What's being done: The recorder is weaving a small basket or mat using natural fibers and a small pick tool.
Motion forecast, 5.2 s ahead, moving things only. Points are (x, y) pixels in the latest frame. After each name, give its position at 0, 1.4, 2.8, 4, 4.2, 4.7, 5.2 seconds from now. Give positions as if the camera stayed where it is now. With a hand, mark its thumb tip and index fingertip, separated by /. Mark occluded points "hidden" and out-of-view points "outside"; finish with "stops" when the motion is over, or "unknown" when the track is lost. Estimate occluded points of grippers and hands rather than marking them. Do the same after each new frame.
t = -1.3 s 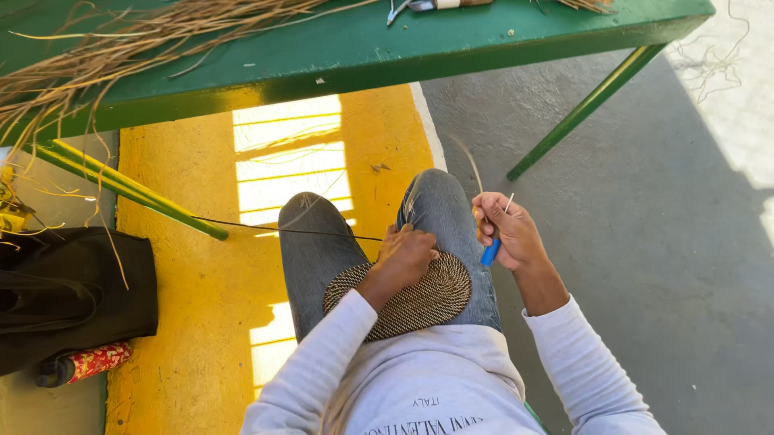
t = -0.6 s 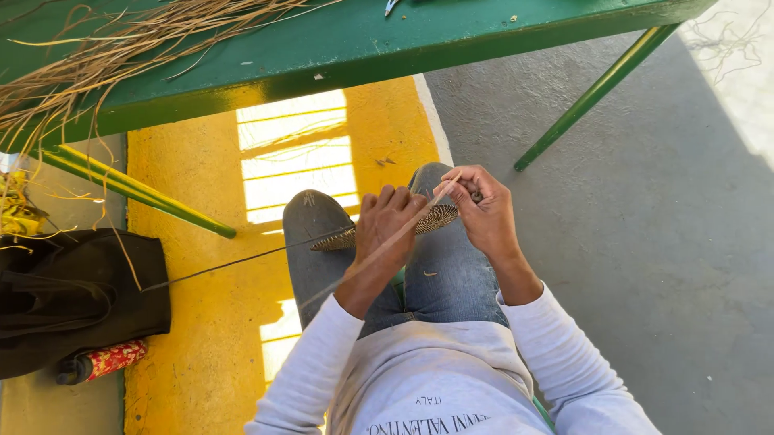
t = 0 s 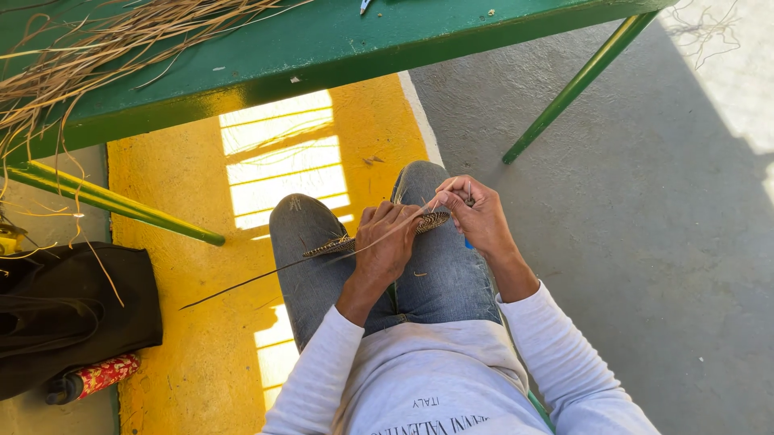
blue-handled pick tool: (468, 225) (470, 232) (472, 269) (453, 261) (449, 259) (450, 262) (456, 256)
light fiber weaving strand: (405, 225) (424, 175) (430, 135) (436, 134) stops
right hand: (442, 191)/(440, 195) (440, 210)/(439, 209) (450, 268)/(453, 249) (453, 233)/(433, 228) (451, 235)/(434, 229) (450, 237)/(433, 227) (455, 230)/(435, 225)

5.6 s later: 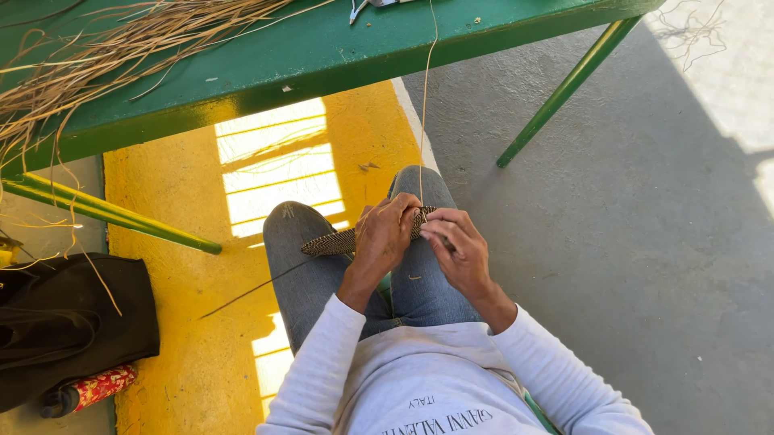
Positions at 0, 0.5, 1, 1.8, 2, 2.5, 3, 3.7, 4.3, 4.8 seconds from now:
blue-handled pick tool: (445, 242) (550, 260) (499, 227) (453, 197) (451, 197) (449, 196) (446, 200) (480, 232) (522, 287) (451, 208)
light fiber weaving strand: (423, 127) (474, 240) (481, 246) (489, 251) (489, 228) (488, 217) (472, 206) (501, 174) (510, 197) (531, 207)
left hand: (418, 209)/(416, 206) (418, 214)/(418, 207) (415, 218)/(415, 211) (414, 224)/(418, 214) (416, 226)/(419, 215) (417, 227)/(419, 214) (418, 226)/(413, 222) (418, 215)/(415, 212) (419, 218)/(417, 213) (421, 225)/(419, 219)
right hand: (422, 235)/(428, 221) (496, 244)/(509, 237) unknown

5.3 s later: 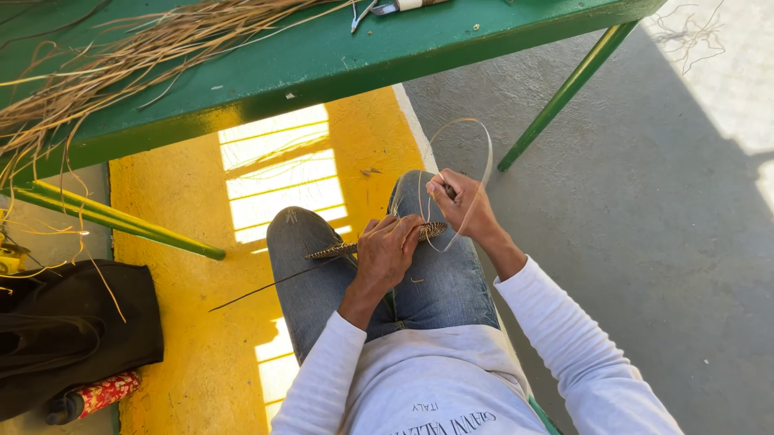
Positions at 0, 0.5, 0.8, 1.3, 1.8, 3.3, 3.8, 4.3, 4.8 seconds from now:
blue-handled pick tool: (450, 192) (459, 194) (449, 239) (440, 198) (442, 226) hidden (454, 198) (451, 199) (453, 216)
light fiber weaving strand: (489, 139) (521, 162) (498, 141) (430, 179) (419, 189) hidden (540, 151) (532, 152) (521, 137)
left hand: (422, 228)/(421, 220) (421, 225)/(419, 218) (417, 215)/(419, 211) (415, 217)/(422, 203) (417, 208)/(423, 200) (417, 206)/(419, 199) (406, 215)/(405, 210) (408, 222)/(406, 214) (412, 222)/(408, 217)
right hand: (431, 185)/(435, 190) (438, 185)/(439, 187) (429, 230)/(431, 216) (422, 198)/(421, 195) (427, 215)/(429, 208) unknown

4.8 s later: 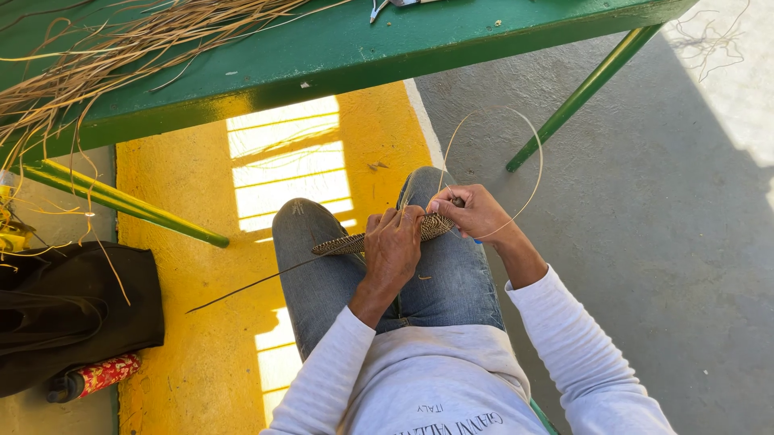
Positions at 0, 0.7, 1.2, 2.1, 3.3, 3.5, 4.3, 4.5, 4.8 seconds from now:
blue-handled pick tool: (464, 215) (460, 229) (444, 187) (528, 235) (437, 238) (430, 241) (434, 251) (441, 249) (434, 242)
light fiber weaving strand: (538, 139) (471, 112) (433, 123) (464, 214) (476, 134) (461, 126) (467, 136) (481, 126) (456, 148)
left hand: (423, 219)/(420, 215) (423, 211)/(419, 209) (421, 217)/(431, 196) (420, 205)/(427, 194) (420, 209)/(411, 205) (412, 205)/(405, 203) stops
right hand: (433, 202)/(432, 209) (443, 218)/(443, 210) (423, 190)/(425, 187) (497, 222)/(492, 215) (436, 236)/(433, 214) (431, 233)/(424, 212) (433, 229)/(428, 210) (439, 226)/(427, 208) (433, 231)/(423, 206)

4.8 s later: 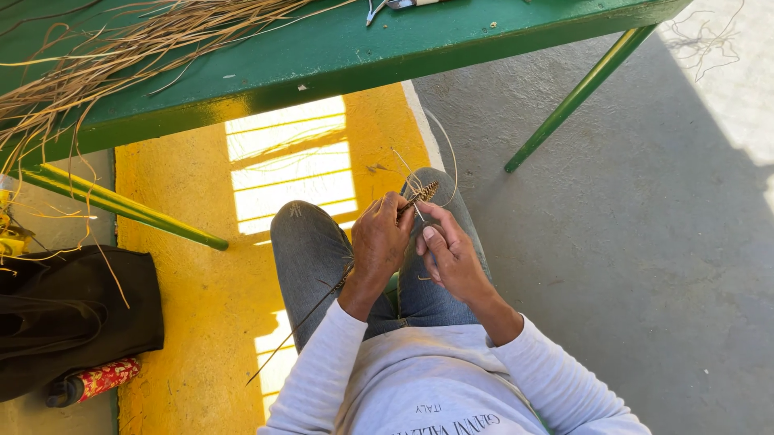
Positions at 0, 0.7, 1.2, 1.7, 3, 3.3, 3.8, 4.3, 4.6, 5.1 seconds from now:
oval woven mat: (387, 236) (385, 237) (387, 238) (388, 239) (382, 236) (382, 235) (380, 232) (372, 245) (371, 239) (374, 239)
blue-handled pick tool: (431, 242) (432, 252) (437, 251) (430, 247) (425, 258) (421, 249) (449, 246) (462, 230) (455, 224) (443, 196)
light fiber weaving strand: (451, 147) (465, 134) (468, 143) (467, 134) (480, 134) (473, 139) (467, 127) (491, 178) (475, 159) (474, 149)
left hand: (411, 209)/(401, 209) (411, 212)/(399, 212) (412, 216)/(401, 216) (412, 219)/(402, 219) (407, 223)/(396, 220) (405, 222)/(396, 218) (400, 219)/(390, 213) (419, 236)/(412, 223) (416, 218)/(413, 215) (415, 221)/(417, 212)
right hand: (429, 231)/(419, 205) (430, 233)/(418, 211) (432, 231)/(420, 214) (428, 234)/(418, 217) (424, 236)/(413, 219) (420, 244)/(409, 223) (438, 246)/(436, 231) (439, 228)/(441, 220) (433, 218)/(435, 209) (423, 200)/(425, 200)

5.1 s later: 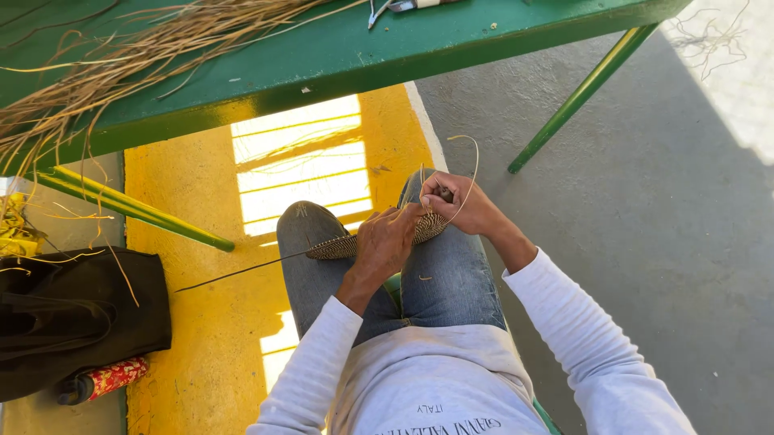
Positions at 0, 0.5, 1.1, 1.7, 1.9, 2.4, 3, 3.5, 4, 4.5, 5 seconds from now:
blue-handled pick tool: (444, 195) (453, 219) (537, 235) (499, 223) (470, 212) (475, 191) (460, 223) (460, 223) (458, 226) (449, 209) (436, 230)
light fiber weaving strand: (475, 147) (474, 145) (577, 224) (535, 226) (532, 193) (521, 209) (517, 169) (524, 173) (504, 156) (504, 163) (455, 151)
right hand: (424, 199)/(426, 199) (433, 210)/(432, 200) (514, 210)/(521, 204) (494, 169)/(488, 163) (450, 179)/(448, 178) (450, 175)/(449, 175) (430, 202)/(429, 202) (432, 200)/(432, 201) (425, 211)/(424, 216) (426, 206)/(425, 205) (420, 218)/(423, 212)

